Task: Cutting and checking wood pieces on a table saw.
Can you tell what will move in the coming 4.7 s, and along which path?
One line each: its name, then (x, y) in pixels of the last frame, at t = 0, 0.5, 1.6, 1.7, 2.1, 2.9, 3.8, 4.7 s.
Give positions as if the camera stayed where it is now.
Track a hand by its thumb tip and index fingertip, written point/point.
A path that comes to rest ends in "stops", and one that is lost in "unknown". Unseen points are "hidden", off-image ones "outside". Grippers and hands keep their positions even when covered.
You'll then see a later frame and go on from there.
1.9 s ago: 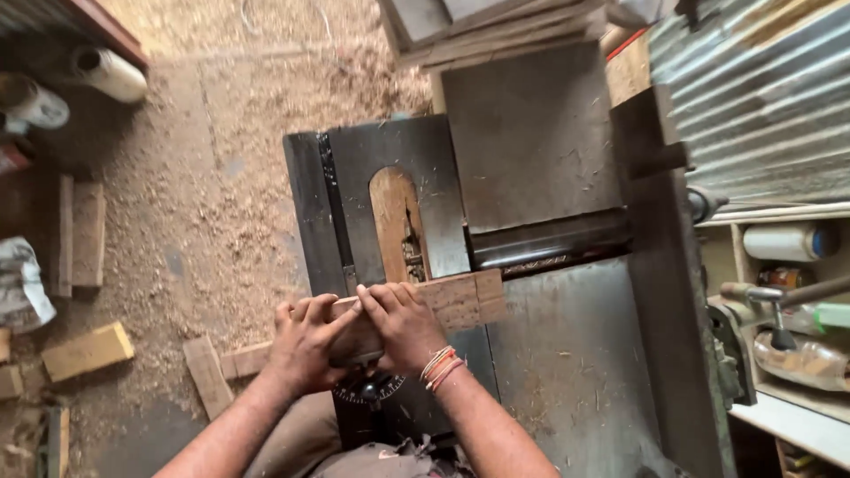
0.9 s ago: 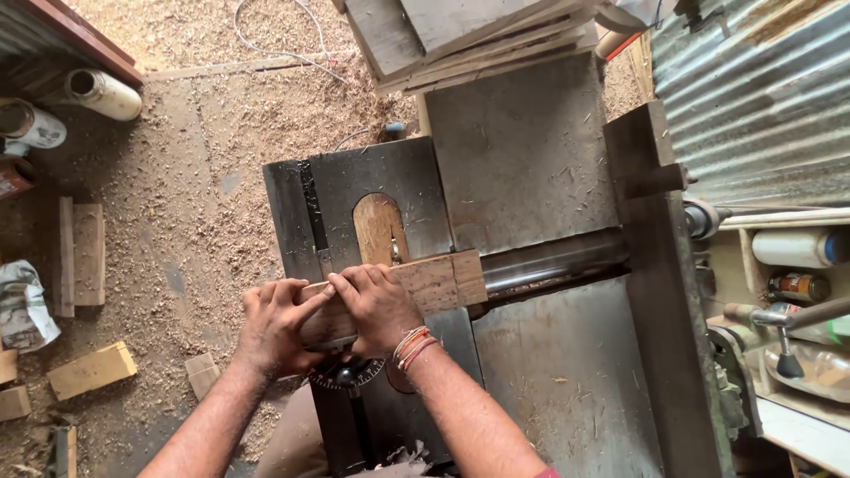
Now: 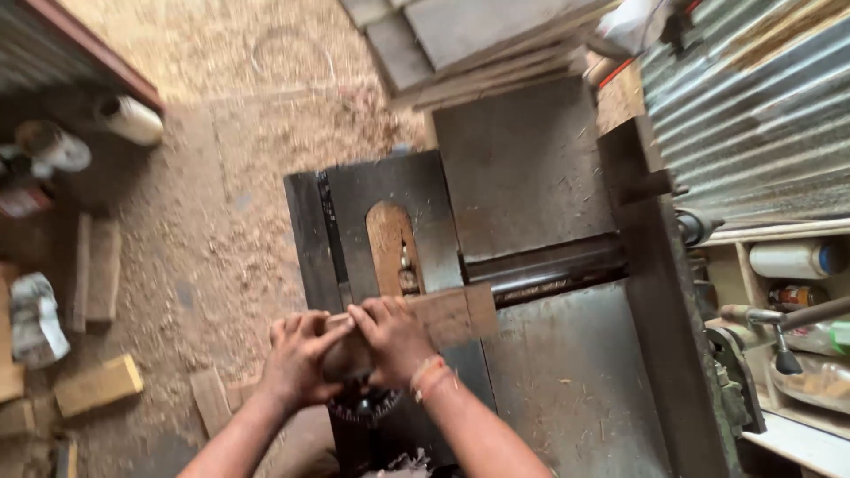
reddish-brown wooden plank with tenon ends: (396, 327) (392, 234) (403, 235) (402, 241) (405, 275) (383, 455) outside outside
black miter gauge with dial: (365, 397) (359, 434) (357, 407) (355, 402) (351, 373) (355, 449) stops
left hand: (343, 386)/(351, 321) (339, 404)/(357, 339) (339, 382)/(361, 314) (340, 379)/(360, 310) (342, 357)/(352, 290) (328, 451)/(324, 416) outside outside
right hand: (366, 375)/(352, 305) (367, 363)/(357, 302) (366, 341)/(358, 279) (367, 340)/(357, 277) (358, 329)/(352, 265) (353, 466)/(350, 435) outside outside

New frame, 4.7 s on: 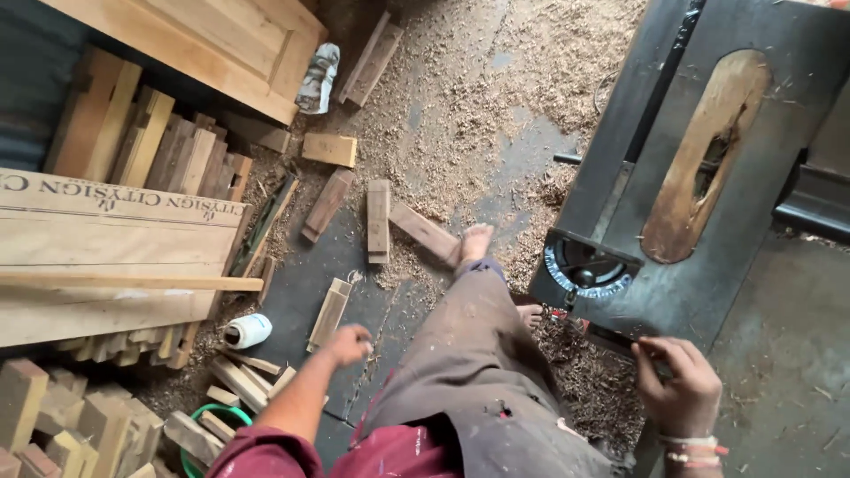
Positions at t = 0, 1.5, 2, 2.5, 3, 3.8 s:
grey-tan wooden plank with tenon ends: hidden outside (744, 71) (691, 192) (708, 156) (700, 180)
black miter gauge with dial: (588, 267) (588, 267) (588, 267) (592, 256) (611, 230) (603, 241)
left hand: (370, 350)/(369, 336) outside (578, 146)/(599, 126) (546, 227)/(597, 169) (604, 196)/(667, 141) (585, 207)/(623, 202)

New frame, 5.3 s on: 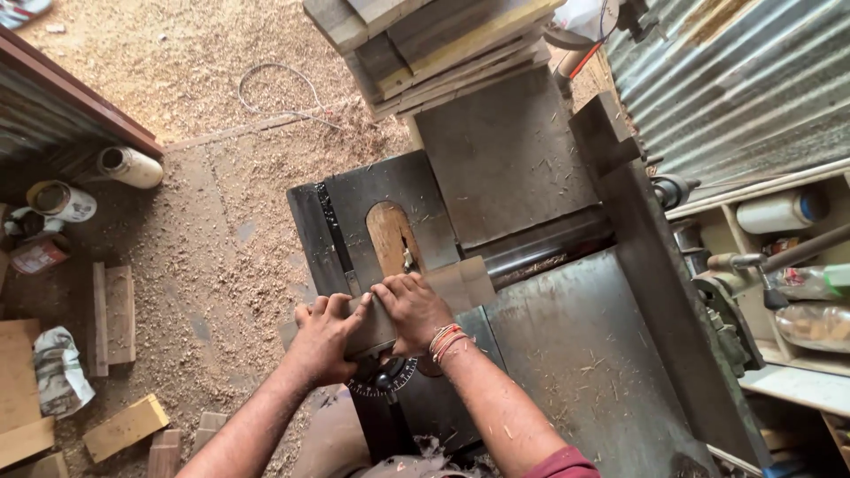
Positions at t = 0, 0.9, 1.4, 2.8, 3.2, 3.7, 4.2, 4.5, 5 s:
grey-tan wooden plank with tenon ends: (389, 308) (388, 301) (390, 295) (397, 326) (399, 319) (400, 317) (398, 303) (395, 300) (393, 293)
black miter gauge with dial: (381, 370) (380, 363) (381, 357) (385, 394) (381, 386) (379, 385) (375, 370) (375, 366) (372, 361)
left hand: (347, 369)/(367, 297) (360, 358)/(363, 288) (356, 356)/(361, 286) (360, 394)/(370, 327) (358, 386)/(370, 323) (351, 393)/(370, 322) (356, 369)/(367, 302) (358, 363)/(364, 297) (351, 352)/(360, 285)
right hand: (385, 356)/(378, 284) (381, 354)/(377, 277) (386, 348)/(377, 271) (390, 351)/(367, 297) (390, 339)/(368, 289) (388, 331)/(367, 285) (383, 334)/(365, 281) (372, 336)/(362, 279) (370, 348)/(358, 282)

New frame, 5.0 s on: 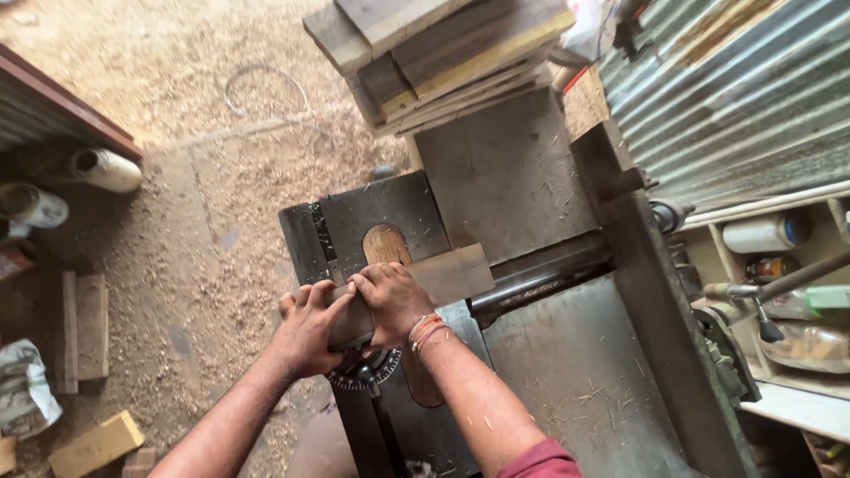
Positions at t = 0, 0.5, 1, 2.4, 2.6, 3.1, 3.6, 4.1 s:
grey-tan wooden plank with tenon ends: (388, 293) (390, 383) (385, 399) (395, 405) (401, 389) (397, 342) (393, 332) (390, 395)
black miter gauge with dial: (364, 362) (371, 465) (369, 472) outside (381, 464) (375, 413) (372, 398) (377, 468)
left hand: (343, 353)/(354, 284) (345, 442)/(358, 399) outside (386, 456)/(373, 376) (368, 454)/(358, 365) (346, 399)/(346, 326) (346, 389)/(345, 318) (363, 449)/(344, 410)
right hand: (363, 349)/(352, 280) (373, 433)/(366, 381) (359, 403)/(363, 395) (400, 449)/(393, 387) (403, 434)/(372, 365) (383, 404)/(362, 323) (382, 390)/(362, 312) (376, 448)/(370, 389)

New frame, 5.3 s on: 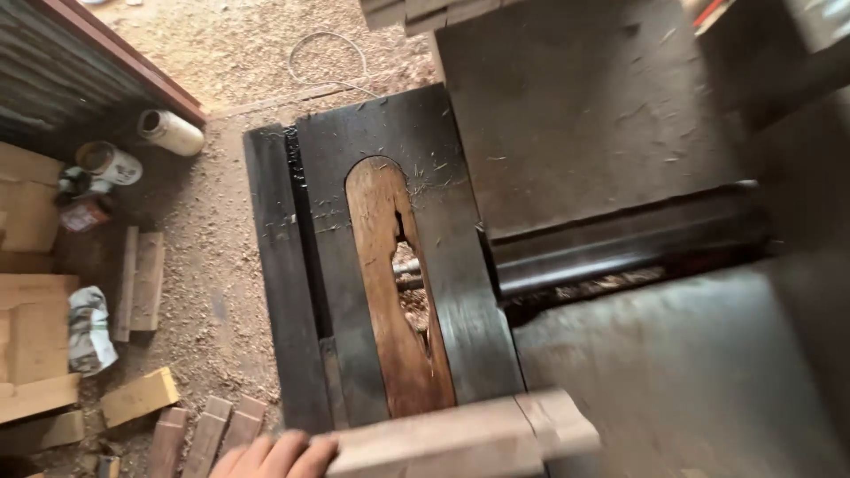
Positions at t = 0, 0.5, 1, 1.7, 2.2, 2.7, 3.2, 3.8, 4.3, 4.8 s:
grey-tan wooden plank with tenon ends: (418, 445) (404, 420) (389, 394) (356, 350) (358, 311) (357, 300) (364, 299) (363, 339) (369, 418) (382, 376)
black miter gauge with dial: hidden hidden outside (314, 435) (316, 394) (317, 390) (323, 387) (320, 434) outside (339, 458)

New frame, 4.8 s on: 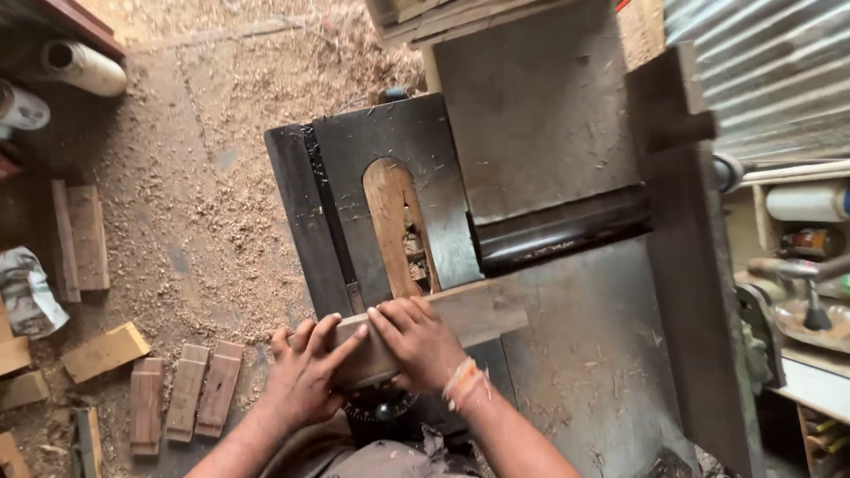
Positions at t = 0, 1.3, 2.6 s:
grey-tan wooden plank with tenon ends: (402, 335) (398, 302) (388, 285)
black miter gauge with dial: (380, 398) (373, 365) (361, 364)
left hand: (348, 394)/(366, 327) (342, 372)/(356, 305) (325, 353)/(341, 285)
right hand: (391, 377)/(371, 312) (385, 336)/(364, 271) (364, 352)/(349, 275)

